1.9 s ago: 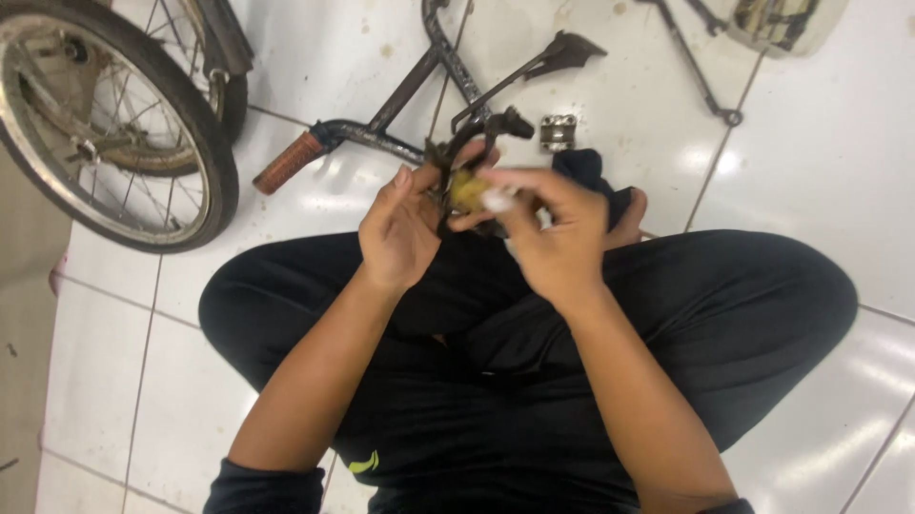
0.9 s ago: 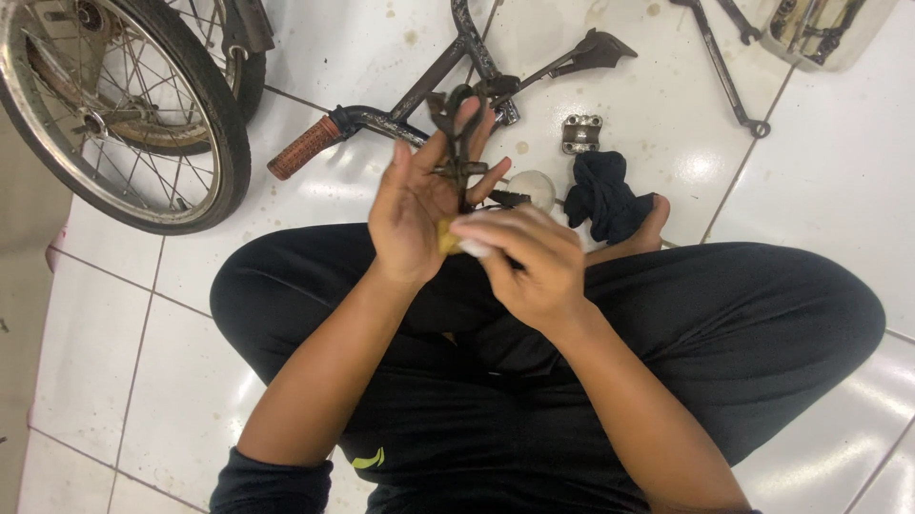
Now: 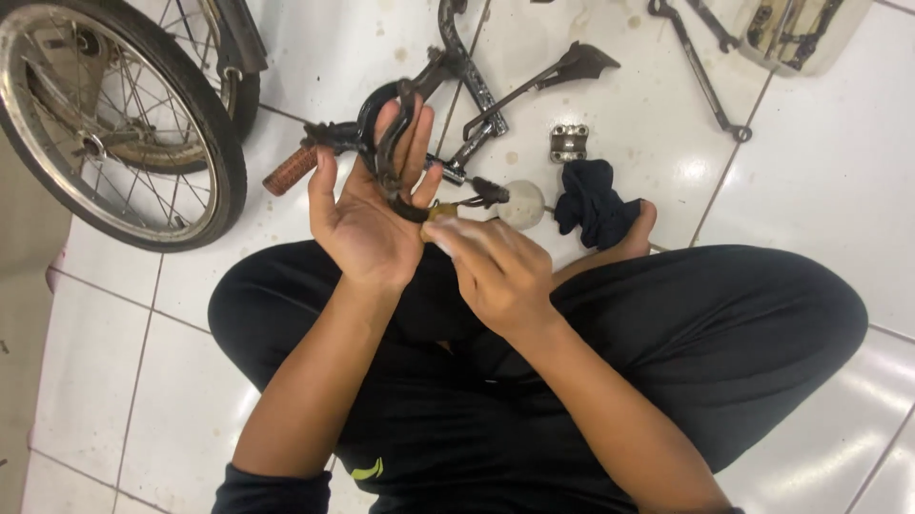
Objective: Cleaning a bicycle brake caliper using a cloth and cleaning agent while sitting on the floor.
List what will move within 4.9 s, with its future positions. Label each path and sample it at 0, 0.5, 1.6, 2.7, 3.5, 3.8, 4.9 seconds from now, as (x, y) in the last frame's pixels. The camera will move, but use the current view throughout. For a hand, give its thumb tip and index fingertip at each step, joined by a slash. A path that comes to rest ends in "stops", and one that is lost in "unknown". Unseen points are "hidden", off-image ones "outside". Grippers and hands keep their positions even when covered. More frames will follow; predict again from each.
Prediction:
black metal brake caliper: (390, 148) (390, 155) (362, 147) (469, 186) (472, 184) (471, 184) (482, 231)
small yellow sponge: (442, 217) (515, 191) (456, 195) (526, 160) (565, 163) (547, 167) (491, 203)
left hand: (320, 158)/(392, 110) (388, 182)/(408, 133) (306, 149)/(333, 124) (446, 184)/(472, 196) (477, 209)/(485, 183) (470, 206)/(476, 187) (432, 168)/(499, 192)
right hand: (452, 231)/(434, 218) (528, 187)/(520, 170) (460, 213)/(445, 205) (541, 177)/(525, 177) (574, 168)/(574, 162) (546, 184)/(535, 187) (507, 206)/(507, 186)

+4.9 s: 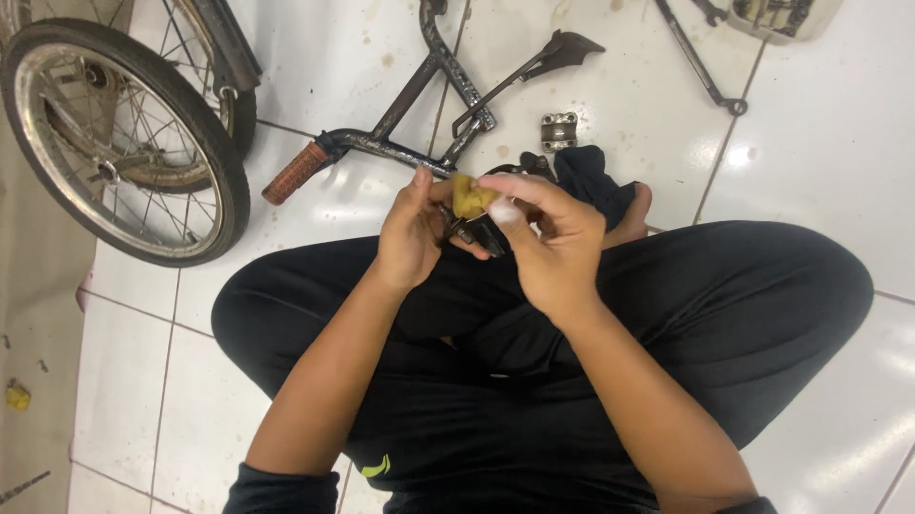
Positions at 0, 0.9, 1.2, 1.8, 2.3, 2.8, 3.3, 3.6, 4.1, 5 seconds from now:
black metal brake caliper: (469, 226) (456, 213) (457, 219) (462, 225) (479, 215) (452, 159) (441, 147) (439, 147) (439, 153) (463, 168)
small yellow sponge: (470, 196) (494, 180) (477, 169) (495, 181) (545, 166) (482, 184) (463, 180) (463, 173) (480, 161) (458, 191)
left hand: (416, 166)/(485, 187) (374, 145)/(486, 184) (389, 148)/(495, 189) (415, 151)/(498, 193) (424, 162)/(503, 191) (435, 207)/(453, 148) (406, 214)/(441, 136) (410, 229)/(438, 132) (429, 199)/(432, 129) (362, 163)/(482, 172)
right hand: (487, 198)/(485, 179) (523, 201)/(506, 192) (481, 188)/(474, 161) (489, 185)/(476, 160) (537, 167)/(539, 160) (491, 193)/(456, 195) (452, 181)/(423, 183) (451, 195)/(431, 185) (470, 193)/(454, 175) (464, 190)/(463, 168)

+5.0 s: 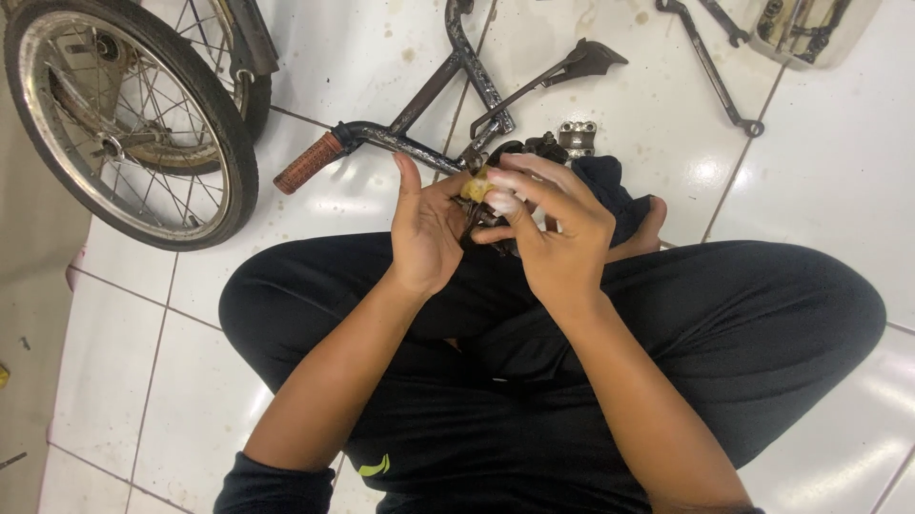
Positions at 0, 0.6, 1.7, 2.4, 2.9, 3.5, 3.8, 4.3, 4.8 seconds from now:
black metal brake caliper: (486, 166) (494, 165) (402, 139) (392, 143) (392, 137) (408, 138) (414, 143) (451, 168) (468, 152)
small yellow sponge: (478, 188) (488, 187) (451, 211) (513, 165) (525, 202) stops
dark navy cloth: (609, 191) (609, 191) (609, 191) (609, 191) (609, 191) (605, 186) (633, 166) (637, 118) (496, 190)
left hand: (385, 154)/(504, 171) (396, 152)/(519, 172) (296, 150)/(405, 95) (288, 159)/(396, 105) (286, 157)/(388, 97) (310, 149)/(356, 178) (310, 146)/(409, 113) (390, 168)/(417, 187) (411, 189)/(449, 198)
right hand: (488, 188)/(490, 165) (488, 194)/(503, 181) (462, 220)/(466, 203) (531, 194)/(533, 169) (545, 215)/(534, 197) (581, 215)/(600, 185) (593, 177)/(619, 178) (587, 171)/(628, 110) (466, 223)/(455, 177)

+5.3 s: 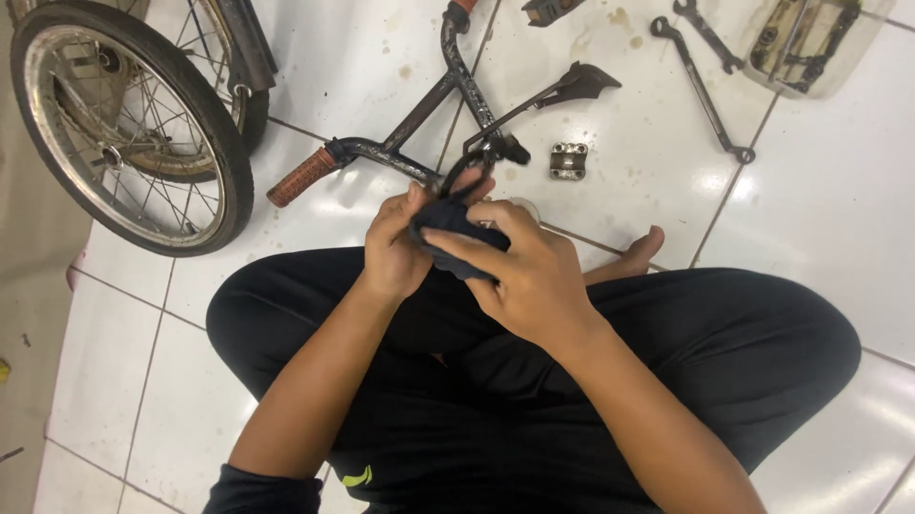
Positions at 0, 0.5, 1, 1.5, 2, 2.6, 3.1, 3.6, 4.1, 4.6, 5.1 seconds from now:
black metal brake caliper: (460, 171) (469, 162) (443, 172) (441, 160) (441, 159) (430, 162) (433, 186) (425, 189) (429, 202) (449, 211) (443, 198)
dark navy cloth: (457, 236) (463, 224) (440, 247) (486, 212) (491, 198) (378, 232) (380, 303) (432, 219) (502, 210) (568, 200) (491, 211)
left hand: (405, 189)/(450, 196) (425, 186)/(464, 196) (426, 177)/(448, 153) (438, 176)/(437, 144) (437, 178)/(431, 146) (411, 165)/(440, 150) (367, 162)/(444, 160) (352, 186)/(445, 169) (331, 200)/(453, 182) (391, 248)/(459, 191) (376, 188)/(456, 181)
right hand: (463, 242)/(428, 233) (473, 237)/(458, 200) (474, 255)/(463, 220) (517, 206)/(519, 189) (542, 212)/(537, 152) (466, 233)/(435, 200) (449, 312)/(418, 279) (475, 240)/(463, 189) (527, 243)/(529, 176) (573, 222)/(594, 145) (494, 243)/(497, 191)

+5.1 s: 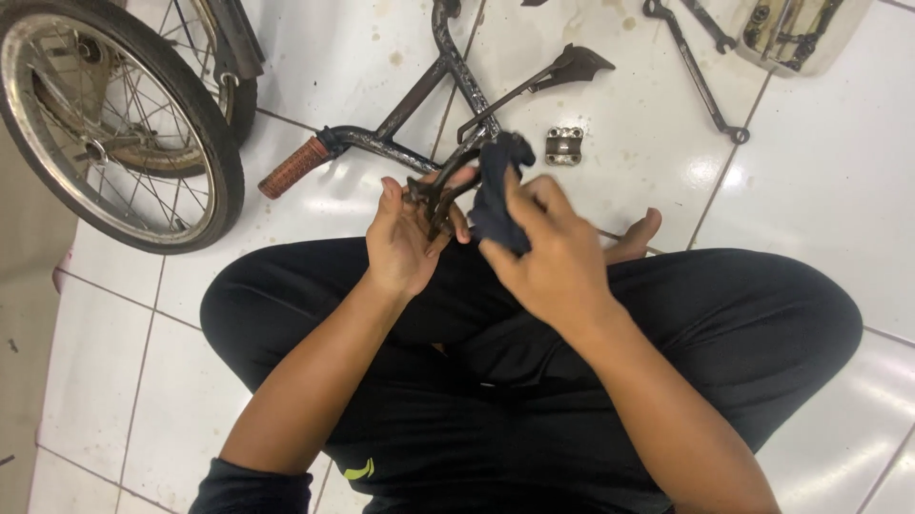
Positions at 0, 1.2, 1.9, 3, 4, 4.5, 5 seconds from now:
black metal brake caliper: (443, 186) (446, 158) (461, 169) (439, 175) (445, 175) (441, 163) (446, 173)
dark navy cloth: (500, 191) (475, 193) (476, 209) (493, 186) (558, 173) (548, 175) (559, 170)
left hand: (374, 177)/(455, 168) (366, 153)/(458, 179) (384, 145)/(485, 180) (371, 148)/(459, 161) (417, 155)/(461, 177) (432, 167)/(467, 157) (432, 188)/(470, 165)
right hand: (496, 232)/(499, 177) (492, 228)/(460, 185) (518, 241)/(459, 218) (509, 220)/(484, 167) (548, 191)/(581, 134) (533, 189)/(568, 131) (544, 184)/(572, 135)

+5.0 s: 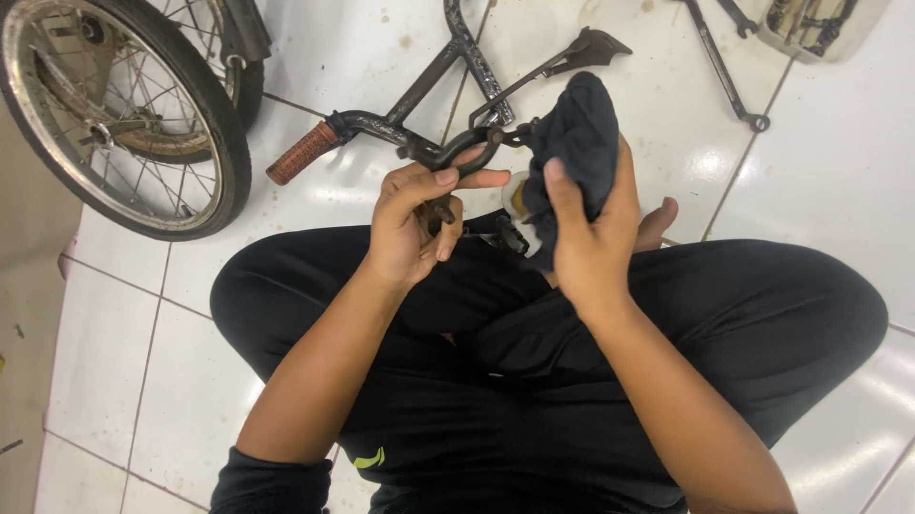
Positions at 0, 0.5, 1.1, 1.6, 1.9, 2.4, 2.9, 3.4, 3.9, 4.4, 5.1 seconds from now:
black metal brake caliper: (455, 163) (462, 167) (454, 171) (451, 152) (447, 160) (462, 160) (458, 169) (461, 173) (466, 177) (454, 164) (432, 157)
dark navy cloth: (572, 160) (568, 172) (494, 183) (468, 214) (498, 182) (475, 219) (485, 198) (519, 180) (522, 186) (487, 202) (489, 215)
left hand: (441, 179)/(480, 155) (465, 181)/(491, 153) (443, 155)/(477, 183) (408, 136)/(482, 130) (418, 138)/(480, 138) (432, 142)/(479, 166) (436, 157)/(471, 184) (440, 146)/(496, 155) (449, 148)/(496, 158) (433, 149)/(480, 166) (395, 128)/(453, 119)
right hand: (556, 174)/(586, 123) (544, 188)/(576, 128) (504, 195)/(495, 152) (495, 227)/(462, 206) (502, 209)/(492, 186) (488, 231)/(471, 222) (476, 223)/(478, 202) (510, 204)/(508, 193) (511, 201)/(503, 185) (484, 220)/(478, 198) (481, 226)/(476, 223)

